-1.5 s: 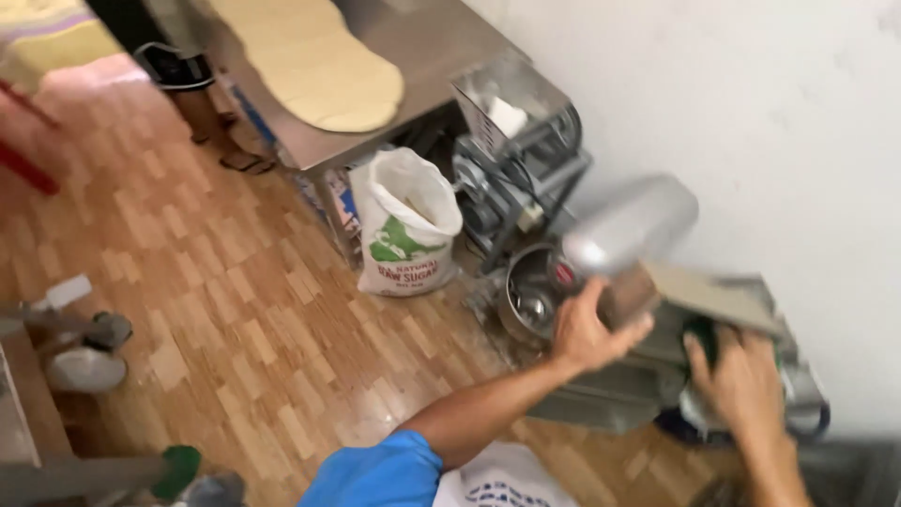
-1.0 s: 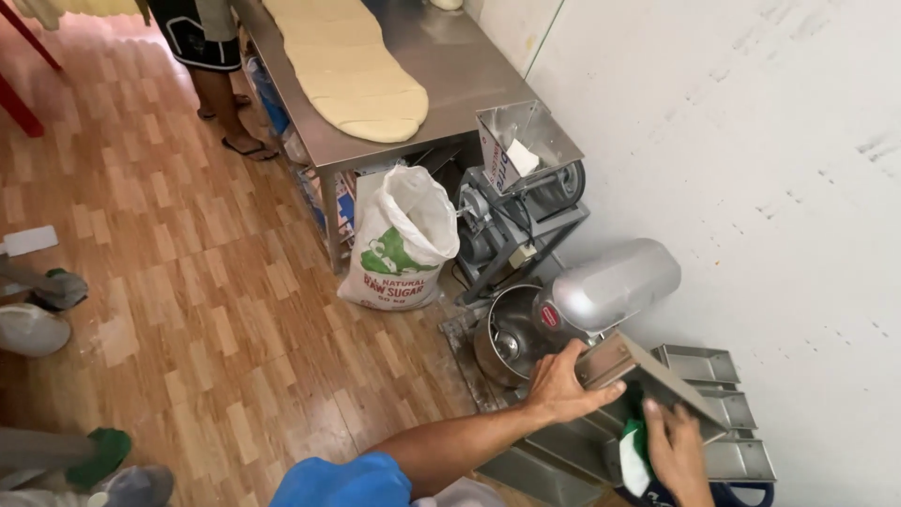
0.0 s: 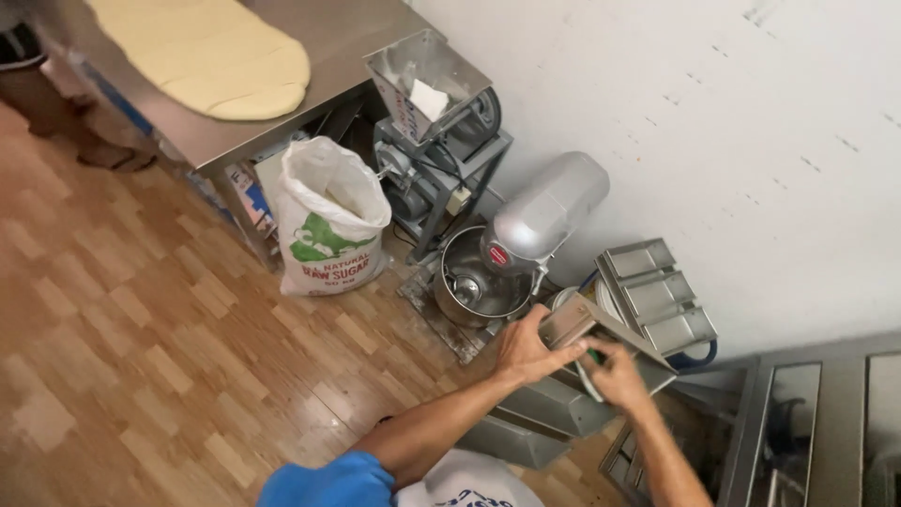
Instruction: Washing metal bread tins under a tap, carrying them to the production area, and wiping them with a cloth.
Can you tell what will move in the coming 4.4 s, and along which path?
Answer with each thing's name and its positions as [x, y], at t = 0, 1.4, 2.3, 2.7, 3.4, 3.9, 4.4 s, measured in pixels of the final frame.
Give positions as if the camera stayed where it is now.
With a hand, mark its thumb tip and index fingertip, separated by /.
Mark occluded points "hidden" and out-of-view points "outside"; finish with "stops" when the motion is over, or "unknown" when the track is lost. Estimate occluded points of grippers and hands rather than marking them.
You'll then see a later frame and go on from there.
three-compartment metal bread tin: [577, 380] [569, 329] [561, 323] [563, 309] [547, 327] [563, 340] [554, 348]
green and white cloth: [594, 369] [568, 311] [546, 267] [573, 262] [543, 285] [615, 295] [591, 310]
left hand: [581, 348]/[551, 321] [550, 302]/[534, 280] [539, 288]/[500, 265] [541, 282]/[507, 251] [550, 306]/[523, 277] [575, 310]/[541, 273] [564, 297]/[535, 269]
right hand: [575, 355]/[572, 352] [582, 281]/[588, 272] [568, 260]/[575, 254] [569, 252]/[584, 241] [540, 287]/[547, 288] [622, 298]/[626, 297] [594, 319]/[597, 312]

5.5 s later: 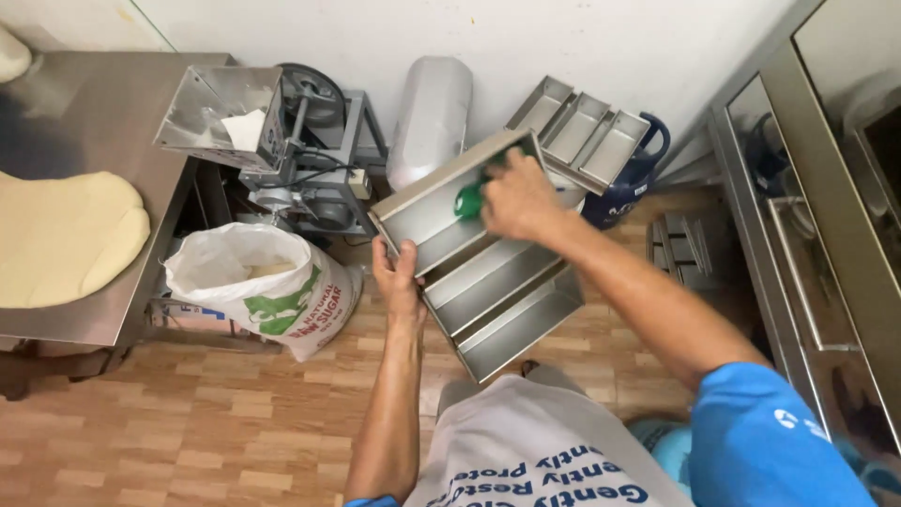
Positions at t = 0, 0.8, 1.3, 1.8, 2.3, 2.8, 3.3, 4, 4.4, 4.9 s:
three-compartment metal bread tin: [479, 261] [491, 215] [490, 212] [480, 220] [468, 232] [470, 223] [470, 242] [461, 210] [453, 192] [442, 178]
green and white cloth: [479, 194] [448, 249] [422, 224] [494, 147] [498, 160] [412, 231] [468, 164] [519, 169] [509, 182] [427, 267]
left hand: [412, 240]/[401, 234] [437, 243]/[428, 197] [419, 221]/[419, 207] [434, 256]/[404, 219] [449, 270]/[417, 225] [415, 231]/[410, 215] [435, 221]/[412, 208] [429, 224]/[396, 199] [431, 242]/[390, 198] [390, 202]/[357, 174]
right hand: [479, 220]/[484, 216] [441, 221]/[428, 218] [424, 228]/[415, 226] [492, 139]/[485, 131] [483, 141]/[485, 125] [412, 232]/[411, 242] [482, 160]/[485, 153] [522, 169]/[518, 168] [499, 184]/[506, 176] [445, 299]/[426, 265]

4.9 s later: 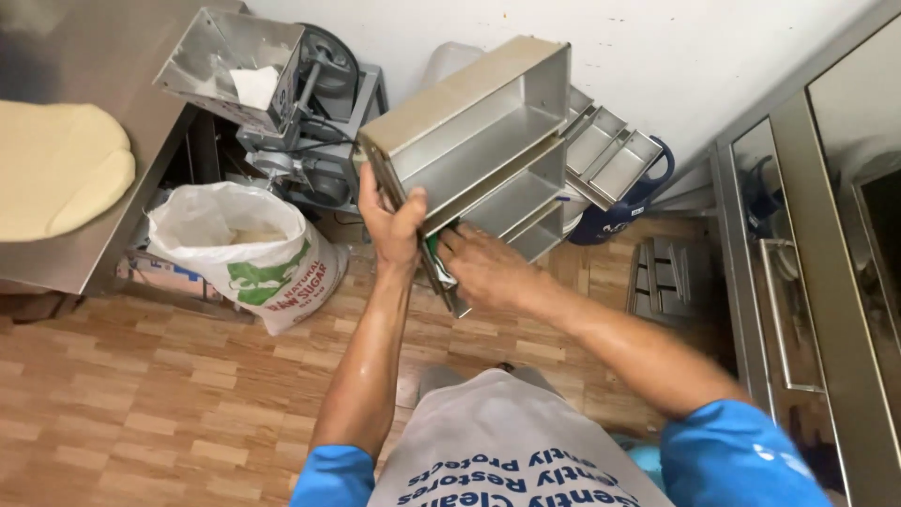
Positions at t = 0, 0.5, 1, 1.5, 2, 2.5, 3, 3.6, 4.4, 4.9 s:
three-compartment metal bread tin: [479, 169] [488, 164] [483, 147] [460, 150] [474, 141] [455, 151] [464, 160] [456, 165] [471, 195] [464, 204]
green and white cloth: [442, 258] [440, 246] [461, 230] [472, 227] [440, 252] [483, 198] [454, 248] [508, 181] [506, 198] [572, 140]
left hand: [422, 186]/[391, 151] [404, 186]/[378, 155] [413, 168]/[360, 140] [416, 180]/[367, 153] [418, 188]/[377, 149] [376, 196]/[352, 171] [388, 182]/[339, 155] [397, 189]/[356, 162] [431, 202]/[384, 172] [377, 199]/[361, 191]
right hand: [456, 293]/[441, 256] [459, 265]/[465, 256] [473, 258]/[483, 252] [492, 221]/[506, 209] [443, 244]/[438, 241] [465, 236]/[466, 231] [468, 259]/[452, 258] [519, 184]/[526, 181] [519, 201]/[535, 197] [574, 171]/[580, 146]

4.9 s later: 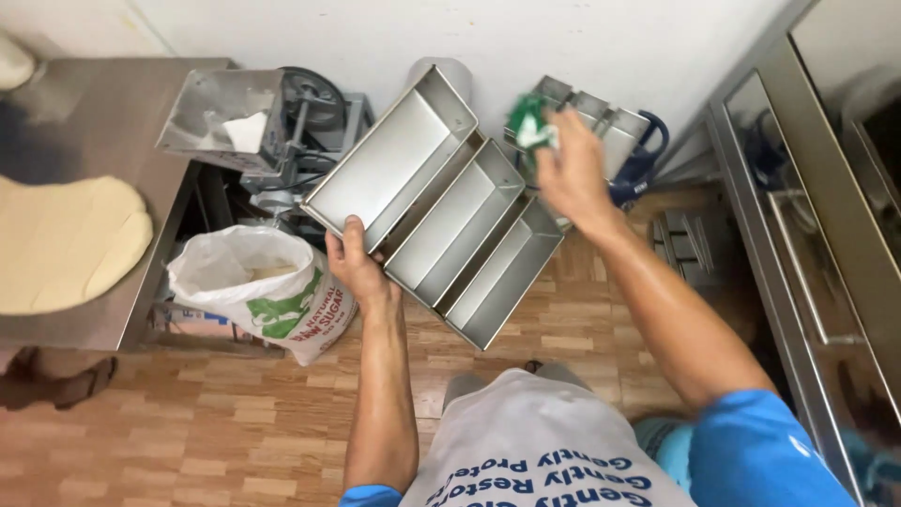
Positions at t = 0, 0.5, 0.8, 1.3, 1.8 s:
three-compartment metal bread tin: [439, 208] [418, 177] [435, 162] [422, 171] [411, 179]
green and white cloth: [531, 130] [503, 227] [460, 276] [468, 232] [492, 181]
left hand: [354, 218]/[340, 213] [313, 201]/[325, 209] [307, 198]/[346, 210] [300, 235]/[341, 245] [294, 241]/[337, 249]
right hand: [539, 158]/[540, 133] [496, 271]/[487, 246] [459, 257]/[459, 254] [465, 247]/[465, 244] [470, 231]/[473, 231]

